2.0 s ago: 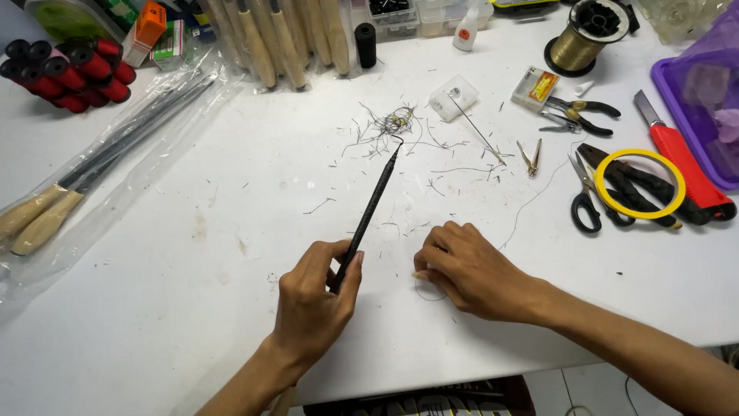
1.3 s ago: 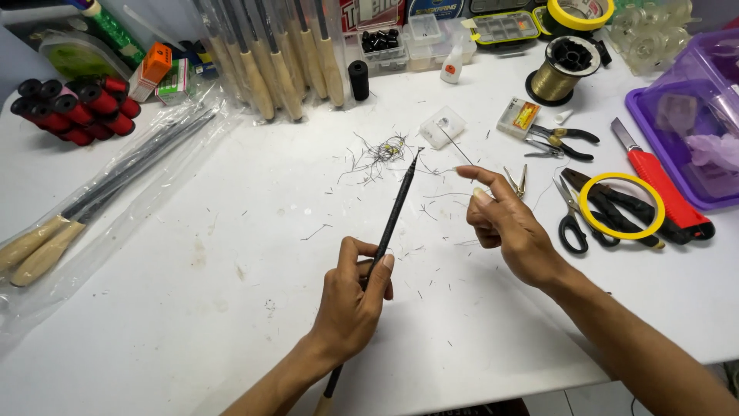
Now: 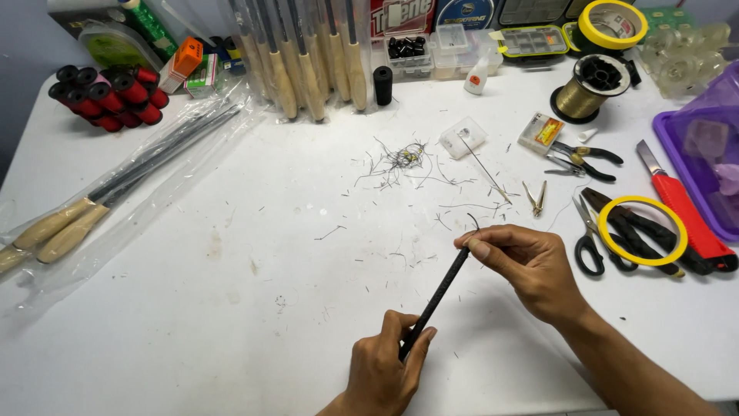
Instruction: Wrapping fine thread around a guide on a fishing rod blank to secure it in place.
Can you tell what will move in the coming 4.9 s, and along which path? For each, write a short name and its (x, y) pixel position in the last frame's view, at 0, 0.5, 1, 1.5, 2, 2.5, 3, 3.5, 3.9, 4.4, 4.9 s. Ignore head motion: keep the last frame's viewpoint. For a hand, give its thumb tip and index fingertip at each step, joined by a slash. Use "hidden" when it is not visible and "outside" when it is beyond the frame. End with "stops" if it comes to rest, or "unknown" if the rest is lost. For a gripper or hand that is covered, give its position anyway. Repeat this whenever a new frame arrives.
black fishing rod with curved tip: (423, 320) (438, 299) (433, 295) (420, 286) (419, 288) (417, 282) (414, 279) (410, 283) (411, 291) (416, 298) (418, 301)
length of fine thread: hidden hidden hidden (459, 220) (464, 222) (468, 222) (469, 219) (463, 223) (468, 225) (471, 228) (468, 231)
left hand: (430, 332)/(414, 326) (441, 318)/(440, 307) (470, 233)/(465, 241) (448, 232)/(458, 242) (448, 233)/(460, 244) (453, 232)/(453, 205) (447, 229)/(456, 207) (444, 232)/(455, 207) (448, 237)/(457, 212) (454, 241)/(451, 225) (450, 233)/(457, 241)
right hand: (474, 248)/(463, 244) (478, 229)/(469, 227) (470, 221)/(460, 220) (469, 219)/(459, 216) (475, 225)/(465, 220) (478, 228)/(470, 226) (478, 227)/(473, 224) (472, 229)/(464, 226) (479, 232)/(470, 225) (481, 236)/(476, 230) (475, 240)/(470, 232)

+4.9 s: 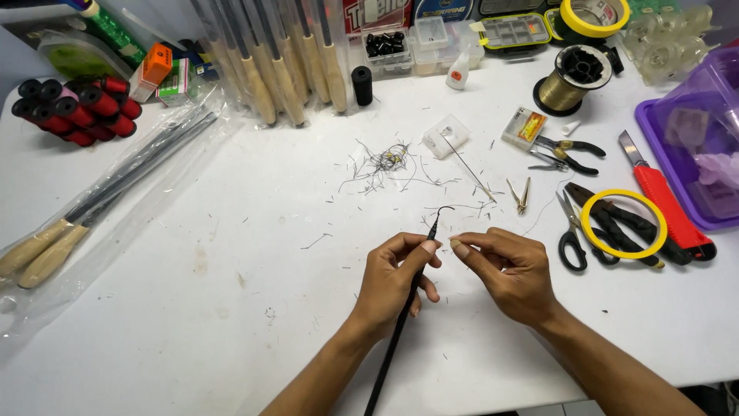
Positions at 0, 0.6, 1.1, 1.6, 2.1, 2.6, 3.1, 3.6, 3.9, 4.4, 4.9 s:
black fishing rod with curved tip: (404, 312) (408, 317) (405, 318) (405, 306) (409, 307) (405, 311) (405, 322) (415, 328) stops
length of fine thread: (450, 240) hidden hidden (440, 256) (442, 255) hidden hidden hidden hidden hidden hidden
left hand: (433, 243)/(441, 250) (444, 247)/(449, 255) (437, 267)/(442, 256) (430, 268)/(410, 237) (433, 272)/(430, 249) (433, 270)/(436, 244) (429, 270)/(445, 252) (441, 279)/(453, 264) (445, 278)/(455, 261) (446, 263)/(447, 273) (438, 260)/(442, 268)
right hand: (457, 249)/(452, 241) (483, 239)/(499, 173) (454, 250)/(456, 249) (447, 258)/(449, 259) (447, 258)/(449, 259) (457, 270)/(474, 222) (464, 260)/(444, 243) (462, 265)/(453, 250) (462, 264)/(454, 253) (458, 264)/(454, 257) (455, 267)/(456, 260)

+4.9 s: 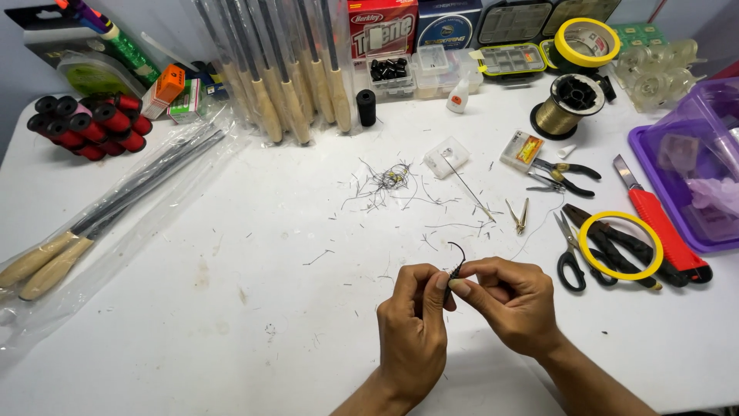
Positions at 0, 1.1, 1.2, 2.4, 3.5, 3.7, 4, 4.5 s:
length of fine thread: hidden (462, 281) (462, 282) (460, 289) (460, 290) stops
right hand: (457, 286)/(458, 279) (468, 286)/(469, 287) (468, 286)/(469, 289) (468, 295)/(468, 295) (470, 297)/(463, 291) (470, 299)/(467, 302) (469, 298)/(462, 299) (464, 300)/(461, 301)

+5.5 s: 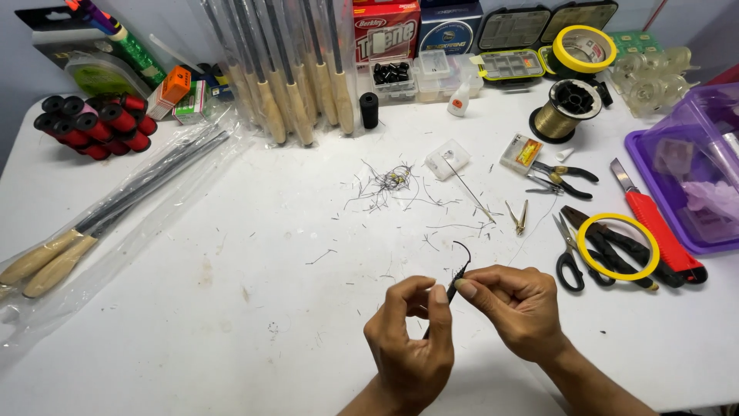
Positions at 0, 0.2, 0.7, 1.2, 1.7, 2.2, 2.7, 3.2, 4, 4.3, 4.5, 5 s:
black fishing rod with curved tip: (421, 344) (426, 342) (409, 331) stops
left hand: (437, 292)/(432, 285) (452, 304)/(445, 278) (444, 288)/(443, 267) (432, 288)/(439, 271) (435, 289)/(440, 274) (434, 286)/(436, 270) (432, 286)/(442, 270) (428, 283)/(445, 268) (436, 291)/(432, 272) (429, 290)/(435, 284) (430, 289)/(439, 284) (425, 284)/(440, 311)
right hand: (460, 287)/(461, 294) (462, 284)/(461, 289) (469, 281)/(467, 287) (475, 282)/(475, 289) (476, 284)/(474, 291) (481, 293)/(481, 304) (480, 290)/(479, 297) (481, 285)/(481, 292) stops

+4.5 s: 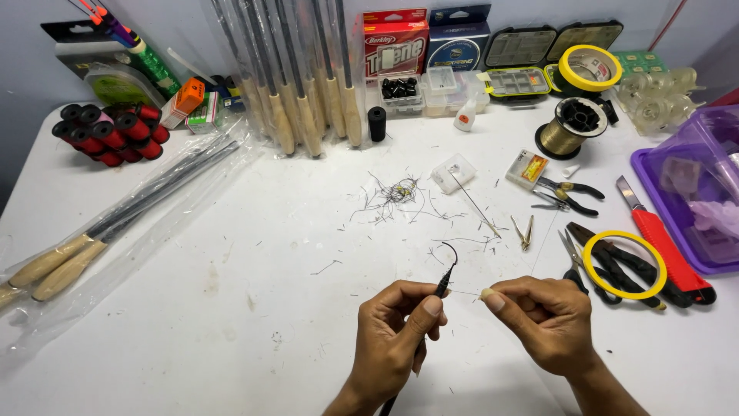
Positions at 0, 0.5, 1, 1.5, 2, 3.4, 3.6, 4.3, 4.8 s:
left hand: (437, 301)/(446, 297) (433, 296)/(447, 324) (448, 307)/(450, 300) (442, 304)/(462, 299) (450, 303)/(438, 300) (445, 304)/(454, 298) (439, 301)/(457, 299) (446, 302)/(469, 292) (450, 307)/(462, 302)

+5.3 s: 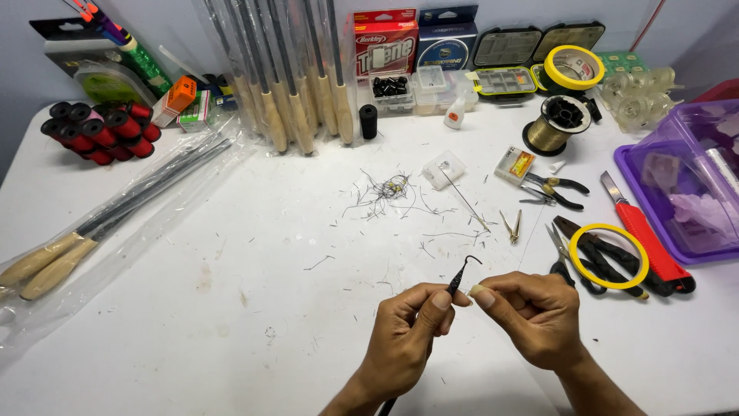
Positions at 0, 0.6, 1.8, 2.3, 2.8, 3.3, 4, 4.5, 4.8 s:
black fishing rod with curved tip: (416, 349) (432, 355) (432, 353) (379, 362) (325, 353) (329, 350) (338, 341) (346, 344) (347, 347)
gold nail clipper: (513, 229) (513, 229) (513, 229) (513, 229) hidden hidden (518, 220) (522, 268) (498, 286)
length of fine thread: (469, 292) (472, 298) hidden (490, 314) hidden hidden (489, 295) (485, 298) (519, 251)
left hand: (444, 295)/(468, 304) (453, 298)/(477, 327) (480, 297)/(485, 319) (454, 306)/(433, 323) (441, 296)/(424, 313) (451, 295)/(427, 306) (443, 285)/(418, 303) (449, 286)/(426, 305) (453, 285)/(429, 307)
right hand: (479, 295)/(476, 298) (476, 298)/(461, 287) (488, 292)/(478, 285) (500, 280)/(483, 274) (457, 295)/(449, 274) (464, 283)/(458, 278) (506, 222)/(518, 227) (534, 277)/(534, 268) (505, 310)/(531, 280)

